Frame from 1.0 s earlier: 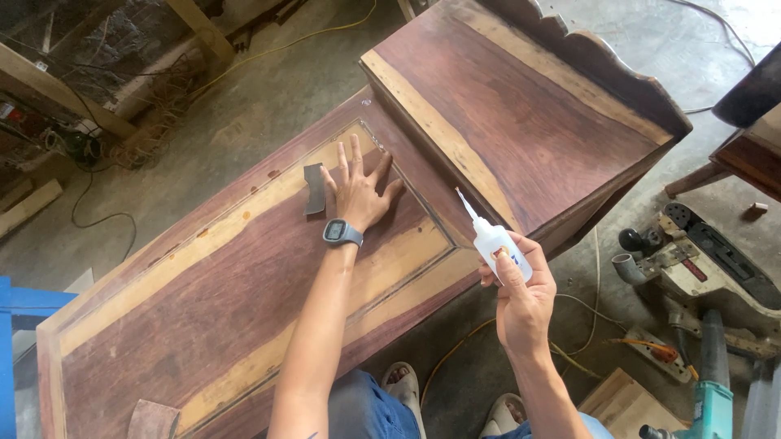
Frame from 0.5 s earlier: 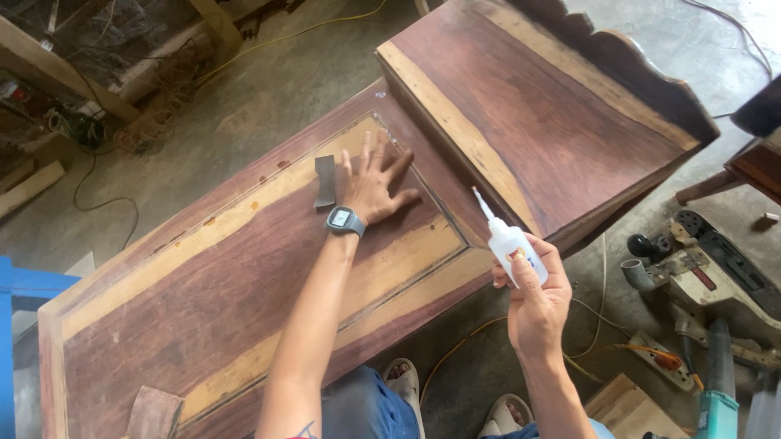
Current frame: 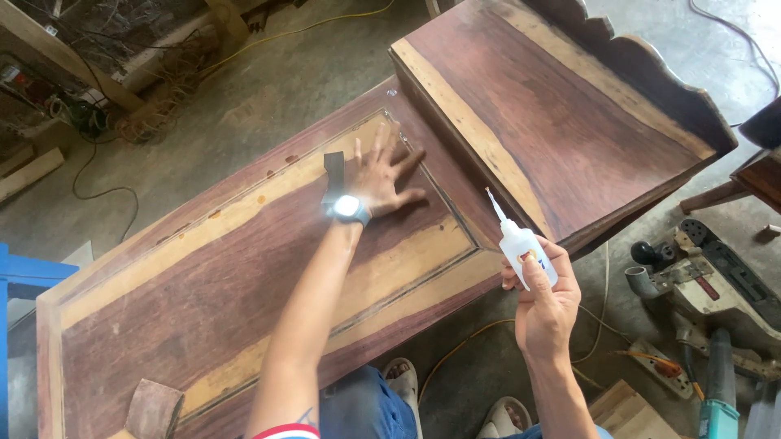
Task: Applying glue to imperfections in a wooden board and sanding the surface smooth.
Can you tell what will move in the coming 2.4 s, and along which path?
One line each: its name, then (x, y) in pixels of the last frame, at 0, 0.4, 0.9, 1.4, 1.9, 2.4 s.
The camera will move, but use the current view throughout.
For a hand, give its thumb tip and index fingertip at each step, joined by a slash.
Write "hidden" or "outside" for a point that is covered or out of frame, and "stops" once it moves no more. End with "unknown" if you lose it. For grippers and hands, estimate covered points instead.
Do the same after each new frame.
left hand: (430, 193)/(426, 149) (426, 186)/(423, 147) (452, 211)/(431, 161) (460, 198)/(417, 155) (444, 205)/(413, 171) (445, 221)/(442, 187)
right hand: (530, 261)/(534, 238) (532, 261)/(533, 239) (534, 261)/(533, 238) (532, 261)/(532, 240) (548, 257)/(542, 235) (549, 255)/(546, 232)

